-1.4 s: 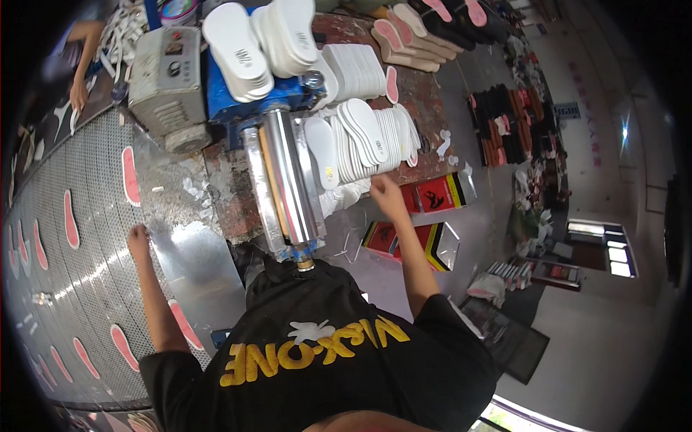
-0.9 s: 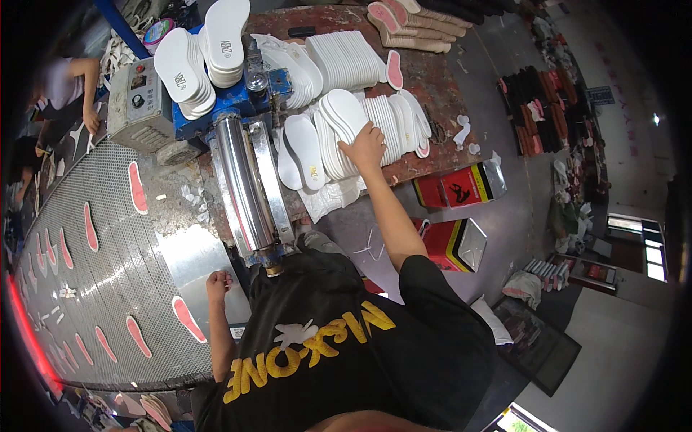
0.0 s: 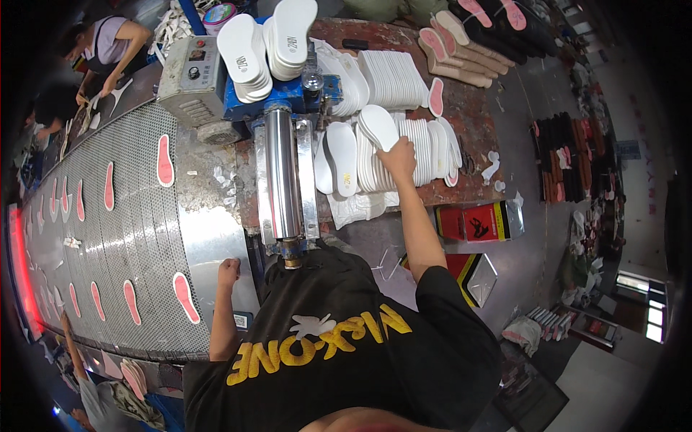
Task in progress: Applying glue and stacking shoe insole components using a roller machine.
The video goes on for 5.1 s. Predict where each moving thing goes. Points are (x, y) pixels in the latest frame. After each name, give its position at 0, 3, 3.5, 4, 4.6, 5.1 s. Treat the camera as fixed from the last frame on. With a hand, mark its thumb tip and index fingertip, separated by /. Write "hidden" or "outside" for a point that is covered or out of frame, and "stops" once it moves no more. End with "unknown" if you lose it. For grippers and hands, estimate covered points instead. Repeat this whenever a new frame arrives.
left hand: (237, 259)/(239, 265) (257, 261)/(256, 259) (256, 261)/(256, 259) (254, 257)/(248, 257) (256, 261)/(256, 259) (257, 258)/(250, 263)

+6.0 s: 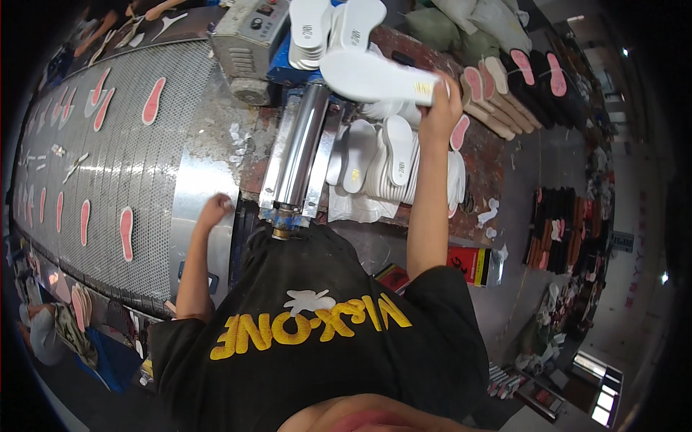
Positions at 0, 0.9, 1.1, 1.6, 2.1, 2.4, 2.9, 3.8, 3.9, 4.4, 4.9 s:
white insole with pink underside: (381, 80) (256, 142) (223, 135) (171, 169) (199, 105) (201, 97) (174, 100) stops
white insole with pink underside: (399, 148) (401, 143) (402, 142) (406, 143) (413, 146) (403, 140) (333, 142) (170, 195) (160, 209) (147, 234) (136, 229)
left hand: (232, 207)/(229, 200) (226, 160)/(241, 124) (204, 167)/(211, 142) (156, 177)/(164, 180) (191, 110)/(189, 116) (201, 112)/(192, 115) (256, 158)/(262, 126) (210, 201)/(210, 185) (197, 207)/(199, 196) (162, 238)/(169, 232) (193, 211)/(197, 214)
right hand: (438, 85)/(432, 78) (392, 167)/(416, 166) (393, 167)/(415, 168) (401, 172)/(420, 172) (406, 174)/(429, 174) (408, 176)/(428, 161) (359, 176)/(363, 144) (365, 243)/(354, 238) (363, 239)/(354, 235) (358, 227)/(352, 225) (395, 168)/(397, 162)

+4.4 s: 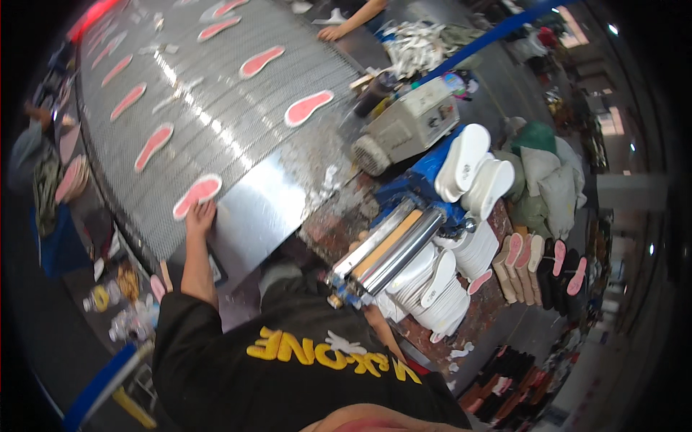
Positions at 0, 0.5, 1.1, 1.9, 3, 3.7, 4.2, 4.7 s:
white insole with pink underside: (496, 188) (496, 188) (499, 183) (443, 277) (309, 170) (298, 168) stops
white insole with pink underside: (439, 278) (439, 278) (439, 278) hidden (436, 272) (449, 281) (404, 251) (355, 197)
left hand: (195, 200)/(202, 198) (243, 204)/(244, 209) (276, 238)/(267, 229) (348, 216)/(362, 196) (299, 182)/(308, 171) (300, 181)/(298, 170) (366, 244)/(395, 221) (328, 203)/(351, 177)
right hand: (365, 312)/(360, 308) (433, 295)/(436, 290) (484, 186)/(499, 195) (466, 299)/(462, 294) (419, 291)/(432, 297) (442, 314)/(459, 303) (417, 289)/(434, 268) (427, 291)/(441, 285)

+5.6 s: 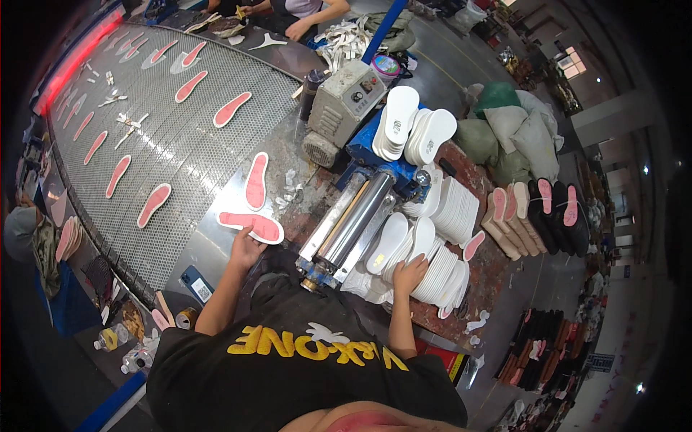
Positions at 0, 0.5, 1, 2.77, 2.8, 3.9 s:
white insole with pink underside: (251, 225) (252, 220) (255, 220) (256, 219) (255, 219) (180, 223)
left hand: (251, 225)/(257, 222) (250, 222)/(257, 219) (253, 224)/(258, 221) (259, 236)/(256, 220) (258, 234)/(256, 218) (180, 225)/(183, 220)

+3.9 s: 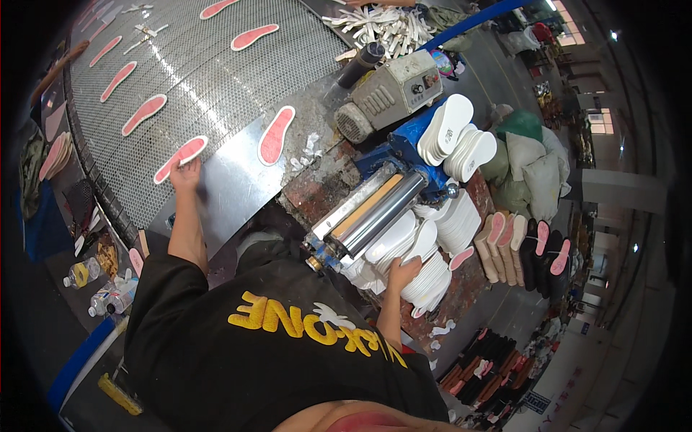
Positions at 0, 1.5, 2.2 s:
white insole with pink underside: (276, 135) (272, 98) (283, 77)
left hand: (179, 161)/(183, 156) (263, 120)/(253, 100) (264, 95)/(267, 86)
right hand: (400, 259)/(420, 256) (399, 266)/(419, 262) (368, 295)/(371, 295)

